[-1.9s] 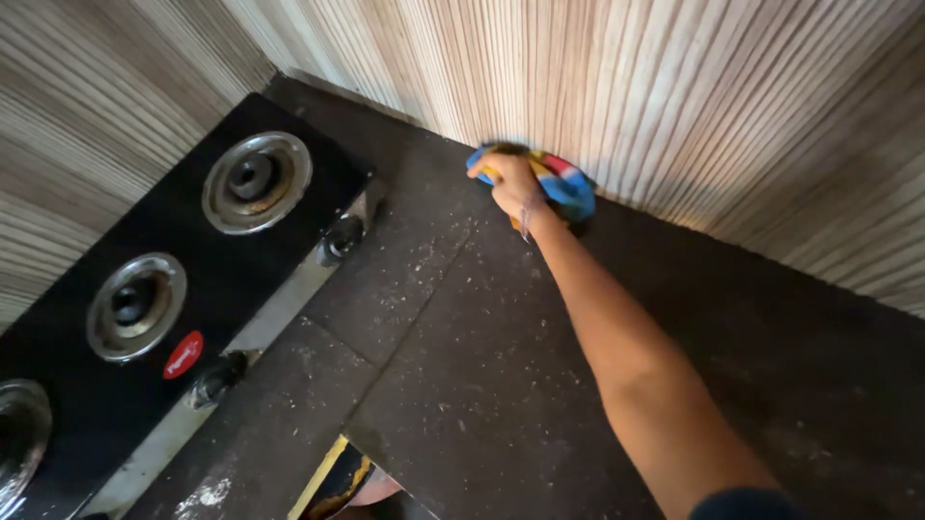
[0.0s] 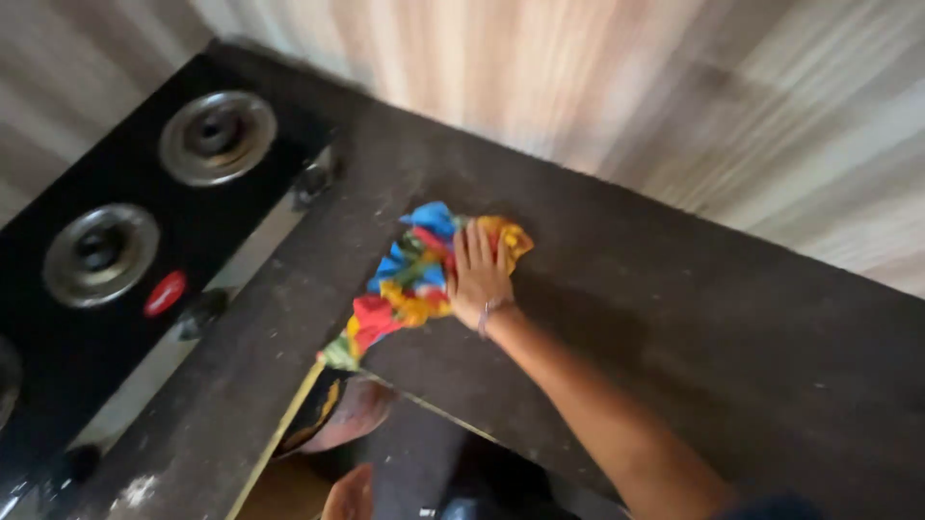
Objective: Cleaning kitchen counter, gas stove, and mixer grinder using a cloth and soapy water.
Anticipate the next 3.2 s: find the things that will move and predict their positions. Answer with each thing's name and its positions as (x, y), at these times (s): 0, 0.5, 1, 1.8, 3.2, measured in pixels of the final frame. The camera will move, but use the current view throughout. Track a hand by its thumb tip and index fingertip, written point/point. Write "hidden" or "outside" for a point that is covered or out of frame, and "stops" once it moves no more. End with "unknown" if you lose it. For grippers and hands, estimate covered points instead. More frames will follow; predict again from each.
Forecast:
multicolored cleaning cloth: (426, 274) (545, 402) (629, 357) (569, 342) (714, 400)
right hand: (445, 271)/(459, 230) (594, 443)/(599, 415) (765, 413)/(785, 414) (559, 324)/(537, 291) (620, 392)/(631, 343)

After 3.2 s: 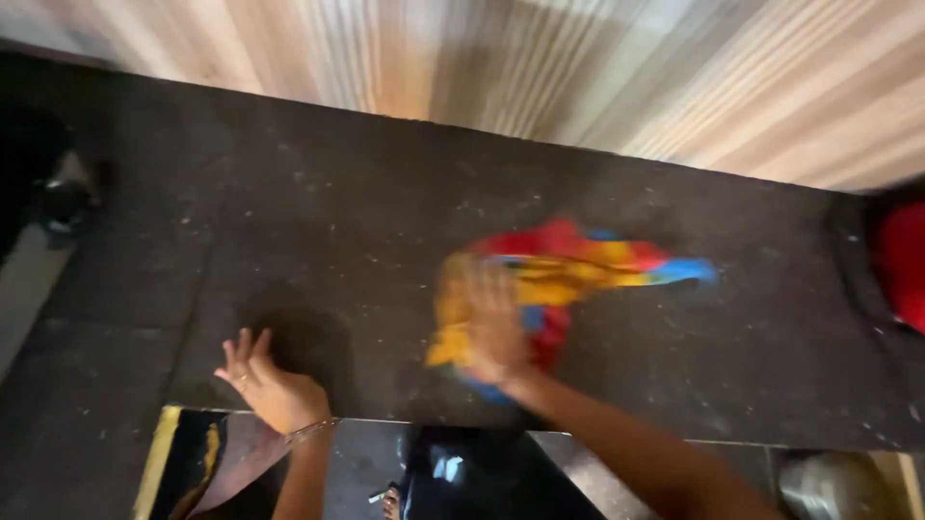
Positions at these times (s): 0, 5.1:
multicolored cleaning cloth: (538, 296) outside
left hand: (267, 362)/(261, 331) outside
right hand: (464, 319)/(460, 272) outside

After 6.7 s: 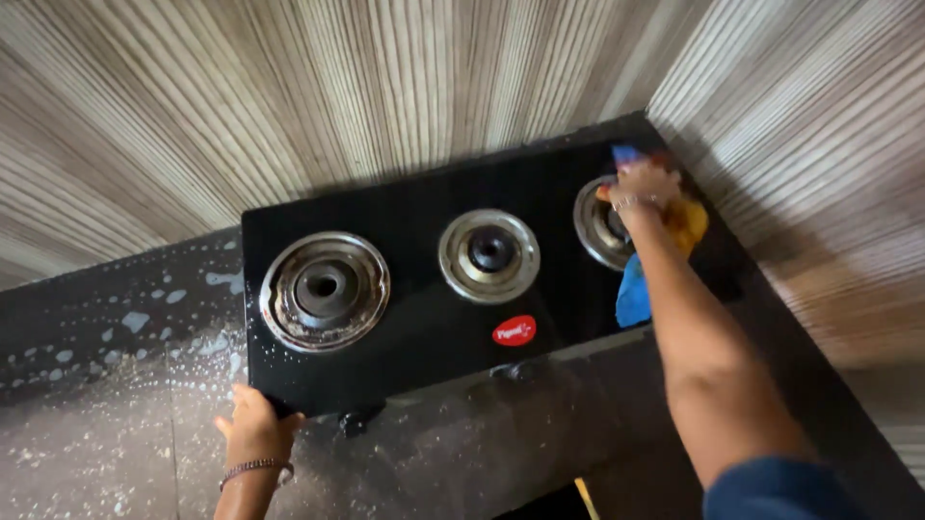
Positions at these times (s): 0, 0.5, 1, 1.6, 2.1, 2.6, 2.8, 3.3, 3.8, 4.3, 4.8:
multicolored cleaning cloth: (659, 228) (609, 249) (687, 223) (621, 260) (603, 179) (464, 239) (470, 224) (471, 294) (435, 256) (526, 230) (512, 217)
left hand: (297, 415)/(234, 386) (288, 427)/(234, 405) (297, 415)/(246, 393) (301, 415)/(244, 394) (311, 398)/(244, 372) (313, 410)/(241, 375) (308, 400)/(233, 370) (315, 385)/(245, 356) (312, 390)/(240, 360) (298, 387)/(229, 360) (302, 394)/(231, 364)
right hand: (612, 177)/(637, 170) (599, 255)/(586, 230) (660, 236)/(656, 221) (575, 242)/(578, 220) (618, 154)/(612, 124) (477, 224)/(466, 222) (495, 238)/(473, 235) (461, 253)/(473, 258) (437, 252)/(439, 247) (497, 212)/(494, 215) (501, 212)/(478, 202)

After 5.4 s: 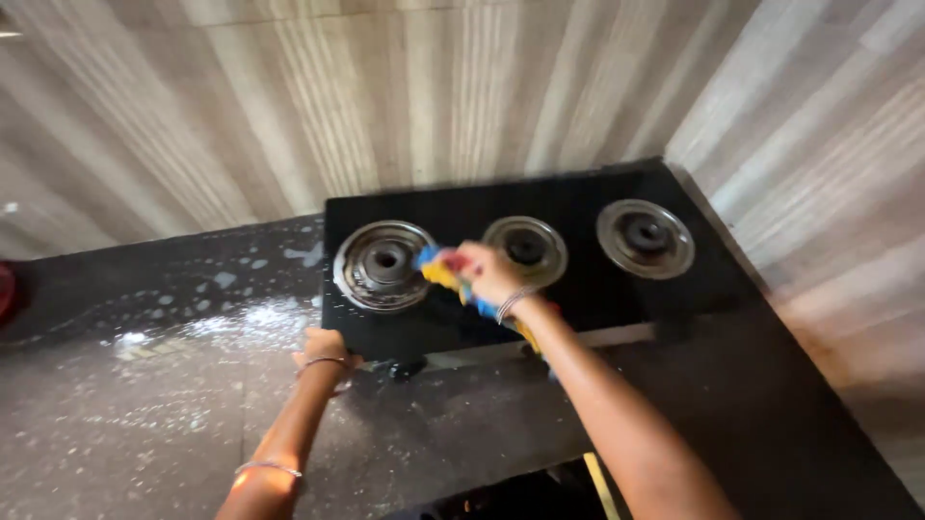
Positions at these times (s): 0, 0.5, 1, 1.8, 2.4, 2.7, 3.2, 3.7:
multicolored cleaning cloth: (465, 283) (499, 303) (509, 189) (437, 205) (304, 233) (322, 293) (518, 326) (445, 297)
left hand: (359, 362)/(314, 337) (366, 350)/(308, 313) (361, 359)/(306, 318) (355, 349)/(311, 311) (350, 349)/(289, 314) (334, 371)/(271, 319) (346, 357)/(335, 335) (339, 332)/(321, 318)
right hand: (469, 267)/(453, 253) (488, 329)/(493, 291) (510, 193)/(517, 175) (429, 217)/(434, 188) (292, 246)/(297, 223) (310, 320)/(304, 291) (519, 324)/(509, 308) (428, 321)/(433, 285)

